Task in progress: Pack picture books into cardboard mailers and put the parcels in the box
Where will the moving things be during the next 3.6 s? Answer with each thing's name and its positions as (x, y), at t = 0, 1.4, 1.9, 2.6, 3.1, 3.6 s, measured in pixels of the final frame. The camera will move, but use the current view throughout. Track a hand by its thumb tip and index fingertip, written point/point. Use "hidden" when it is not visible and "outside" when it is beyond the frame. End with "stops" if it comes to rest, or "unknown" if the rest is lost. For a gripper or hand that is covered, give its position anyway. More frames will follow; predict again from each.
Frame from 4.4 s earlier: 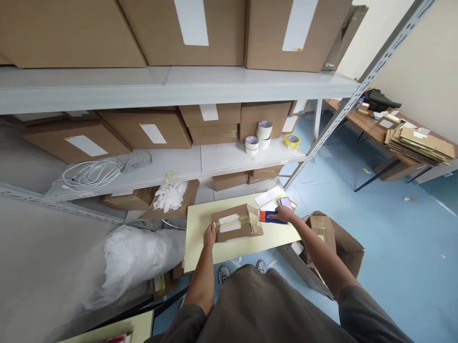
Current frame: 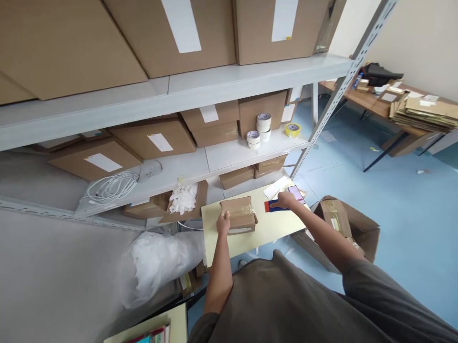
orange and blue tape dispenser: (275, 205) (283, 217) stops
left hand: (227, 211)/(226, 214) (229, 209)/(230, 211) (234, 225)/(236, 225) (255, 202)/(253, 196) (275, 202)/(271, 199) (270, 199)/(267, 195)
right hand: (271, 206)/(278, 201) (253, 206)/(250, 208) (254, 218)/(254, 217) (276, 199)/(278, 192) (282, 203)/(281, 196) (280, 203)/(280, 196)

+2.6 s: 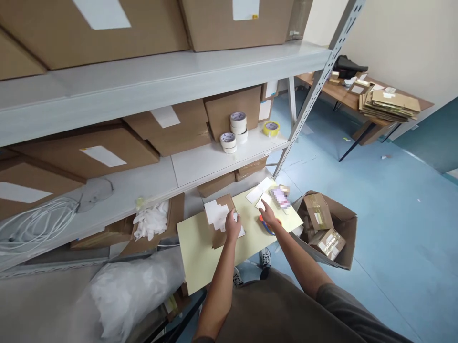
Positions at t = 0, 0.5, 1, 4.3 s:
left hand: (238, 215)/(236, 208) (260, 209)/(256, 205) (255, 206)/(252, 201) (258, 209)/(258, 197)
right hand: (261, 209)/(262, 199) (267, 209)/(266, 200) (266, 209)/(265, 201) (265, 190)/(267, 195)

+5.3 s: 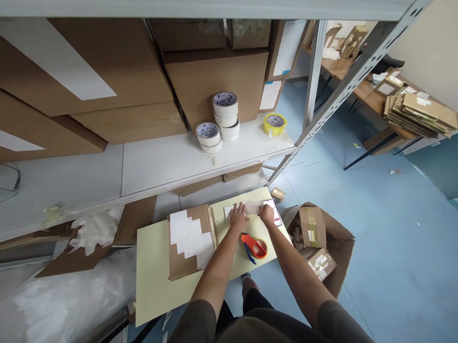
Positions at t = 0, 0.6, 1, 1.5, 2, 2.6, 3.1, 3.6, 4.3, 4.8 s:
white adhesive label: (253, 207) (254, 205) (239, 234) (208, 246) (226, 253) (224, 273) (112, 286) (3, 334) (137, 272) (178, 262)
left hand: (248, 218)/(246, 204) (249, 212)/(244, 201) (238, 238)/(236, 233) (221, 263)/(216, 247) (231, 263)/(215, 243) (216, 290)/(221, 274) (75, 307)/(103, 288) outside/(23, 322) (140, 302)/(138, 291) (173, 275)/(167, 277)

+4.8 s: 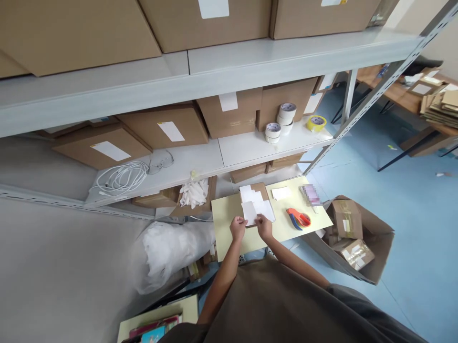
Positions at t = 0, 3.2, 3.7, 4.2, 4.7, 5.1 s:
brown cardboard mailer with white labels: (258, 203) (384, 232) (387, 237) (383, 243) stops
left hand: (247, 220)/(243, 221) (415, 233)/(393, 216) (398, 218)/(385, 209) (349, 202)/(342, 192) (277, 203)/(272, 193) (285, 220)/(280, 209)
right hand: (257, 220)/(256, 219) (442, 261)/(439, 261) (448, 245)/(443, 241) (369, 206)/(366, 199) (295, 202)/(294, 191) (298, 215)/(298, 207)

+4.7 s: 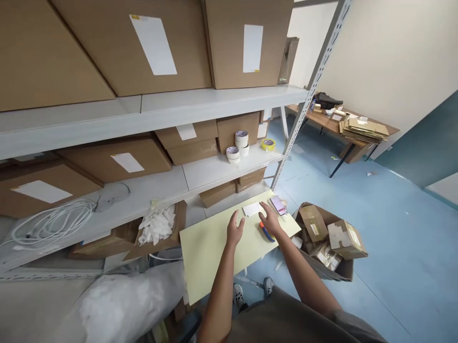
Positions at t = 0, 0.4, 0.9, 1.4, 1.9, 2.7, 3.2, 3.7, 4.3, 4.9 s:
orange and blue tape dispenser: (266, 231) (267, 227) (268, 230) (265, 220) (246, 208) (238, 202) (236, 190) (235, 180) (216, 171) (222, 170)
left hand: (244, 217)/(240, 209) (255, 233)/(250, 224) (262, 256)/(257, 248) (255, 241)/(252, 235) (227, 215)/(230, 209) (223, 205)/(225, 208) (219, 188)/(223, 189) unknown
right hand: (261, 213)/(259, 203) (268, 226)/(267, 219) (269, 237)/(269, 232) (268, 227)/(267, 222) (246, 217)/(250, 217) (240, 210)/(239, 203) (241, 196)/(238, 188) (240, 185)/(239, 179) (222, 174)/(217, 168) (206, 208)/(197, 200)

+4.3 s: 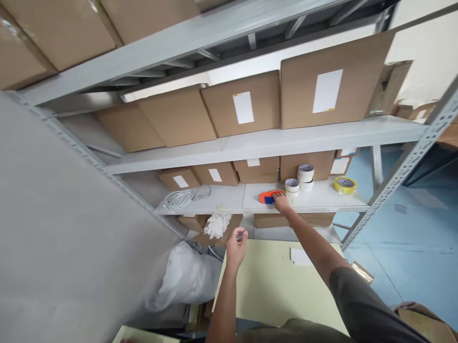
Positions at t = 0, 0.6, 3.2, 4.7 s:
small blue picture book: hidden outside (172, 324) (238, 244)
left hand: (246, 231)/(245, 230) (231, 262)/(228, 251) (194, 320)/(194, 314) (254, 246)/(256, 238)
right hand: (274, 203)/(271, 195) (246, 230)/(242, 218) (202, 302)/(205, 293) (253, 252)/(252, 239)

